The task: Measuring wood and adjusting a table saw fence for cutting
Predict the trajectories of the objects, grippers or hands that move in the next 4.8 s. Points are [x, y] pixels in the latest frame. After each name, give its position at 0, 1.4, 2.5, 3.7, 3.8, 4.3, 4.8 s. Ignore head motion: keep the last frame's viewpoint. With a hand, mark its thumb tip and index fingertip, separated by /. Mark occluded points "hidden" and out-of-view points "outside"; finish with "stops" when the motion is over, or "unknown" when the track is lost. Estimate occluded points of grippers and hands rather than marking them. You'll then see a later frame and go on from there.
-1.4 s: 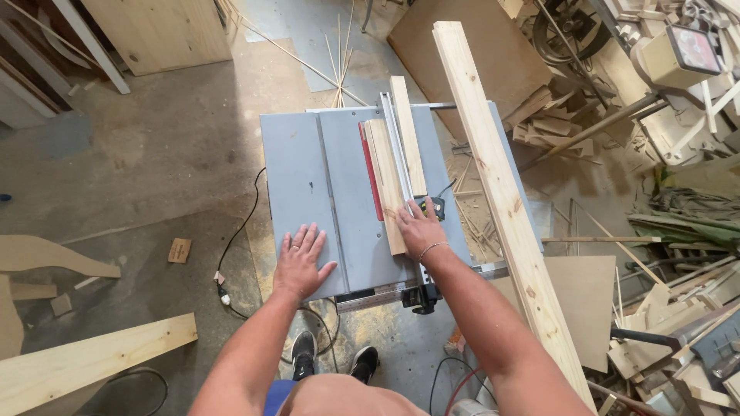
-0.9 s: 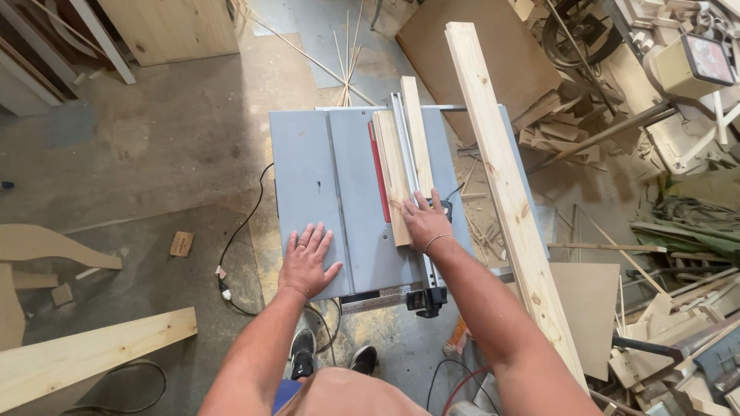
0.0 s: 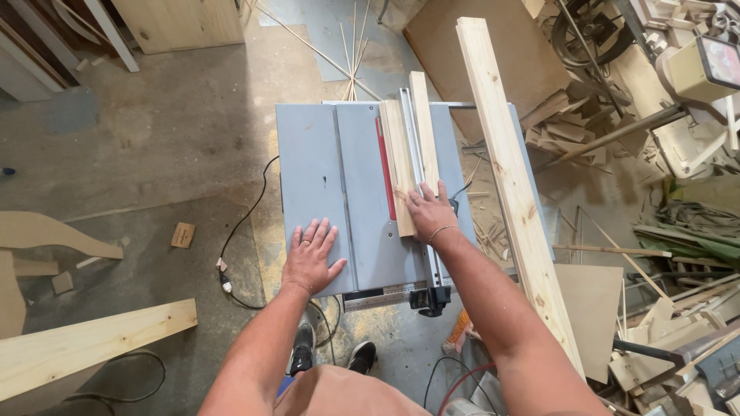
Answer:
short pine board: [400, 169] [396, 155] [393, 142] [391, 131] [390, 129] [390, 114] [383, 88]
thin wooden strip: [390, 170] [387, 156] [383, 142] [379, 135] [378, 134] [364, 110] [329, 203]
left hand: [346, 262]/[336, 229] [344, 262]/[335, 230] [343, 262]/[333, 230] [385, 106]/[372, 111] [383, 103]/[374, 111] [362, 81]/[365, 88] [320, 175]/[319, 185]
right hand: [417, 234]/[408, 198] [412, 223]/[404, 185] [408, 209]/[402, 170] [410, 181]/[398, 157] [410, 178]/[398, 154] [411, 158]/[398, 138] [394, 135]/[392, 102]

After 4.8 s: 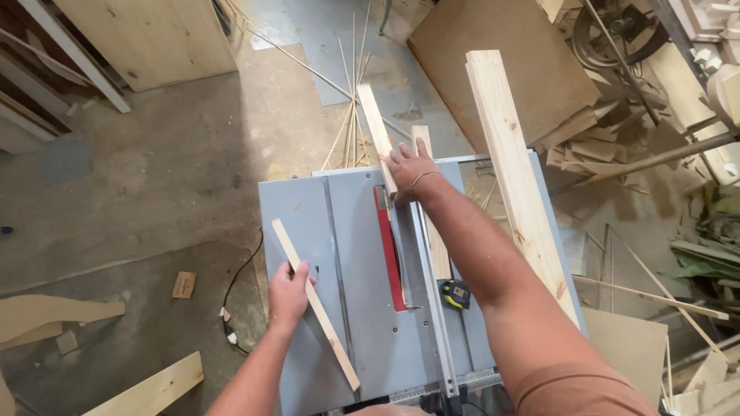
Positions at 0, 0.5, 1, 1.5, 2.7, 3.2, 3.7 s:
short pine board: [378, 139] [406, 141] [430, 208] [436, 204] stops
thin wooden strip: [316, 304] [321, 314] [316, 330] outside outside outside [335, 358]
left hand: [306, 264]/[306, 274] [314, 270]/[308, 276] [304, 288]/[301, 293] [221, 406]/[229, 410] outside [249, 415]/outside [298, 406]/[303, 405]
right hand: [392, 200]/[388, 160] [438, 208]/[436, 178] [437, 295]/[450, 264] outside outside unknown

